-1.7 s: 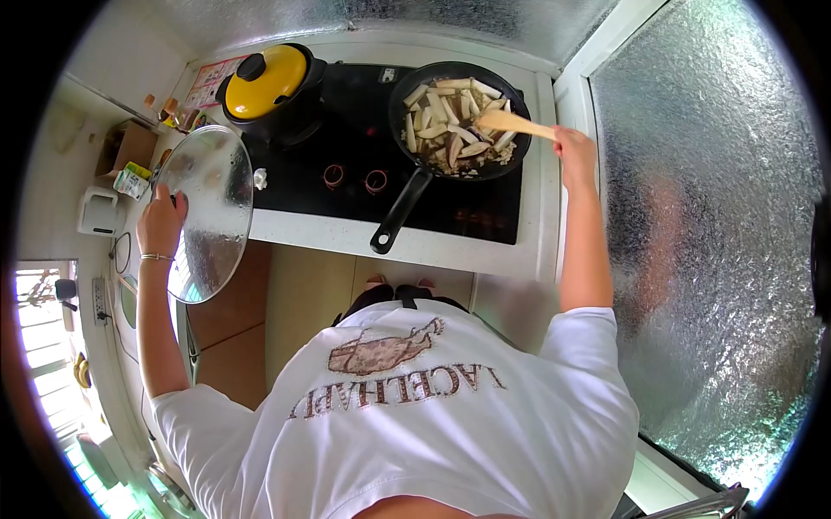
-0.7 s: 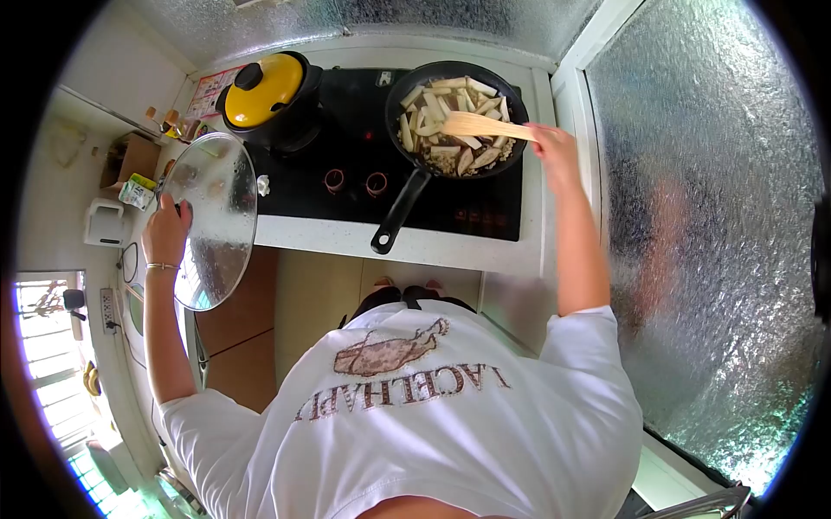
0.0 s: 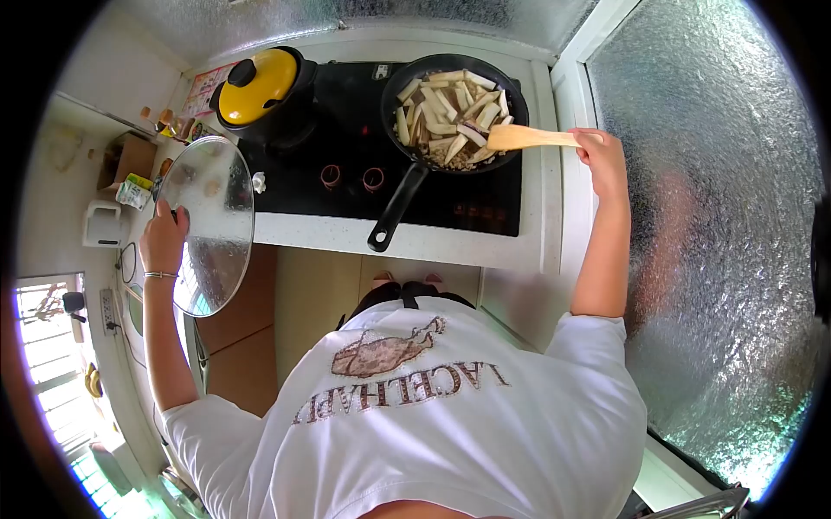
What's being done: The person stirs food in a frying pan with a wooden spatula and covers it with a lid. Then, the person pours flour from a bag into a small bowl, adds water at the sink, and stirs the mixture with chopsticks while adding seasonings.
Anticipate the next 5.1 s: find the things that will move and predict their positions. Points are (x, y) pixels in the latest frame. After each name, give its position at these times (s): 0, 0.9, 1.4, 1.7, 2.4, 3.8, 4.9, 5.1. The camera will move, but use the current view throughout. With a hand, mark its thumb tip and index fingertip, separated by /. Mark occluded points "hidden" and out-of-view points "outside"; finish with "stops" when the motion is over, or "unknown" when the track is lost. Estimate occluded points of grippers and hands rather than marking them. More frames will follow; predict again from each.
wooden spatula: (535, 138) (505, 126) (504, 129) (505, 141) (529, 128) (450, 122) (449, 73) (455, 102)
right hand: (573, 135)/(566, 133) (544, 128)/(539, 126) (543, 127)/(538, 124) (536, 130)/(533, 131) (564, 119)/(558, 114) (463, 96)/(468, 93) (468, 85)/(465, 80) (473, 113)/(467, 107)

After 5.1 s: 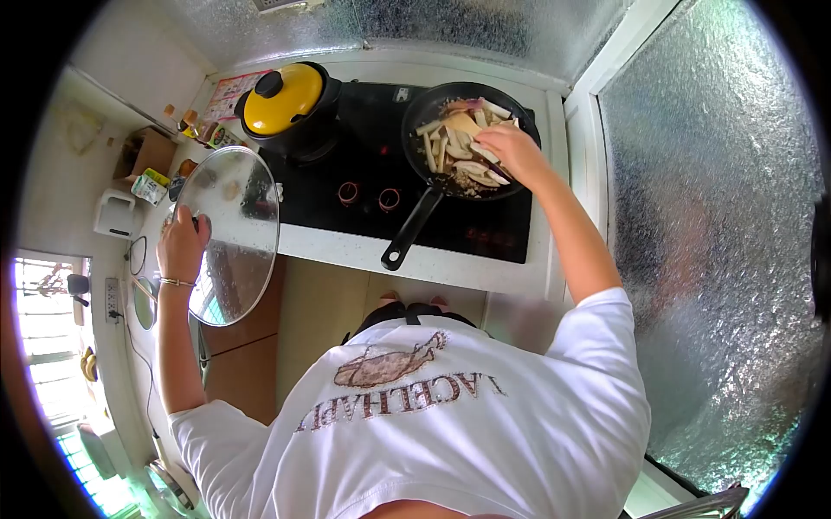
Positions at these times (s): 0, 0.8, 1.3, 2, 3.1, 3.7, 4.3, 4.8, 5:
wooden spatula: (473, 131) (539, 138) (526, 142) (497, 164) (474, 156) (480, 127) (447, 141) (493, 145) (509, 159)
right hand: (489, 143)/(484, 136) (544, 134)/(542, 131) (545, 126)/(543, 132) (515, 157)/(512, 154) (492, 168)/(487, 159) (490, 144)/(486, 136) (470, 150)/(463, 142) (513, 166)/(509, 157) (522, 180)/(520, 169)

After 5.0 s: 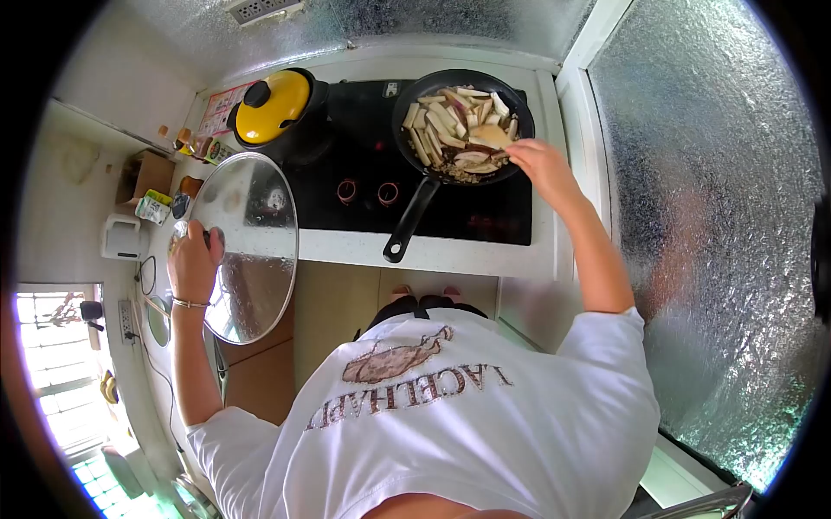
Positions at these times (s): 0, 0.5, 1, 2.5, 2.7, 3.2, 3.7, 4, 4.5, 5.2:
wooden spatula: (500, 140) (527, 170) (536, 138) (683, 213) (725, 269) (739, 299) (730, 314) (729, 309) (710, 260) (158, 402)
large glass frying pan lid: (243, 247) (258, 236) (273, 228) (458, 130) (471, 123) stops
left hand: (215, 232)/(203, 237) (232, 219)/(218, 223) (247, 209)/(229, 213) (473, 103)/(454, 89) (489, 108)/(474, 93) (487, 110)/(476, 95) (484, 113)/(475, 98) (486, 111)/(474, 95) (466, 99)/(456, 80) (327, 396)/(326, 395)
right hand: (516, 160)/(513, 149) (515, 176)/(512, 167) (527, 149)/(524, 139) (614, 217)/(611, 201) (616, 260)/(617, 244) (621, 303)/(624, 286) (611, 304)/(615, 288) (608, 304)/(610, 287) (596, 267)/(595, 248) (274, 320)/(265, 310)

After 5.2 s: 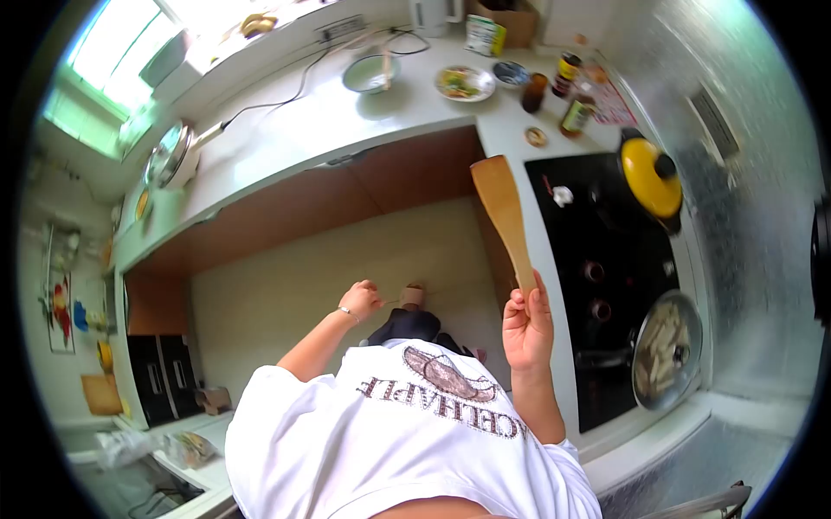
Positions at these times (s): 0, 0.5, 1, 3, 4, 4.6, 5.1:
wooden spatula: (510, 227) (421, 120) (478, 87) stops
large blue-rimmed bowl: (371, 74) (371, 74) (371, 74) (338, 71) (327, 76) stops
pair of wooden chopsticks: (386, 69) (386, 69) (386, 69) (386, 69) (328, 64) (329, 73) (332, 72)
left hand: (383, 302)/(381, 299) (301, 311)/(296, 315) (299, 272)/(299, 268) unknown
right hand: (539, 290)/(534, 269) (444, 147)/(442, 144) (502, 103)/(499, 104) (361, 70)/(358, 74) (334, 64)/(316, 64) (323, 77)/(325, 79) (327, 74)/(328, 77)

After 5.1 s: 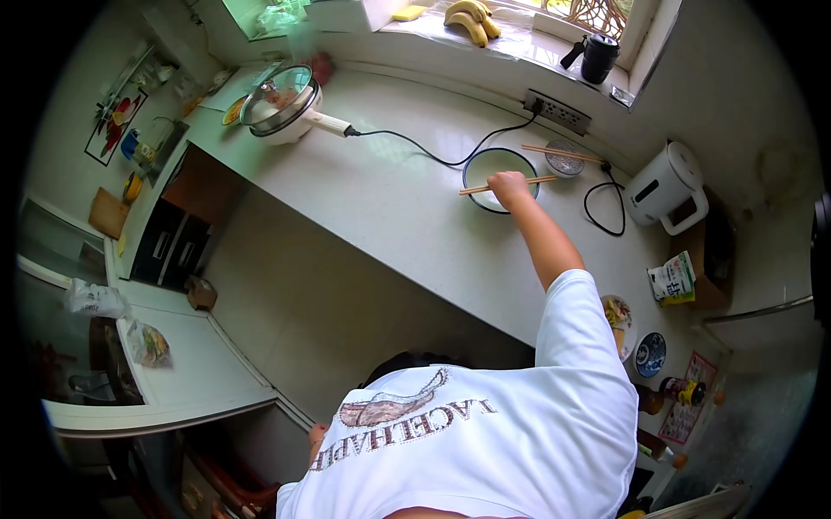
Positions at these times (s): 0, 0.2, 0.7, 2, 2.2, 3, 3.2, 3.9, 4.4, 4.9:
left hand: (332, 424)/(329, 428) (333, 425)/(329, 428) (335, 423)/(328, 422) (245, 297)/(246, 296) (261, 325)/(264, 324) (254, 276)/(255, 272) (256, 286)/(256, 284) (259, 278)/(257, 275) (259, 296)/(257, 293) (257, 302)/(256, 299)
right hand: (501, 187)/(500, 191) (499, 184)/(497, 185) (435, 306)/(445, 305) (277, 243)/(280, 237) (265, 234)/(266, 229) (325, 123)/(330, 113) (325, 124)/(331, 114) (320, 132)/(327, 118) (328, 126)/(331, 113) (341, 114)/(344, 106)

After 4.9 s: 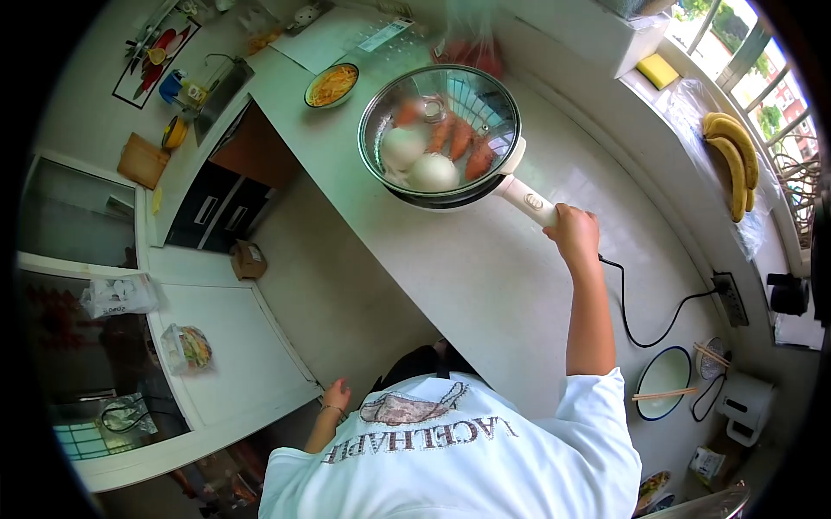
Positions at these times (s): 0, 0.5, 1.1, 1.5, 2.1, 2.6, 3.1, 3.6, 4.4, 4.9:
left hand: (350, 388)/(346, 379) (342, 401)/(341, 401) (339, 376)/(335, 373) (331, 383)/(332, 376) (414, 485)/(428, 481) (427, 452)/(425, 447) (416, 416)/(418, 407) (455, 441)/(460, 431) (574, 512)/(579, 506) (629, 493)/(628, 490)
right hand: (550, 232)/(560, 221) (512, 309)/(512, 283) (454, 481)/(462, 479) (424, 503)/(433, 502) (368, 514)/(367, 512) (365, 505)/(365, 504) outside outside outside outside

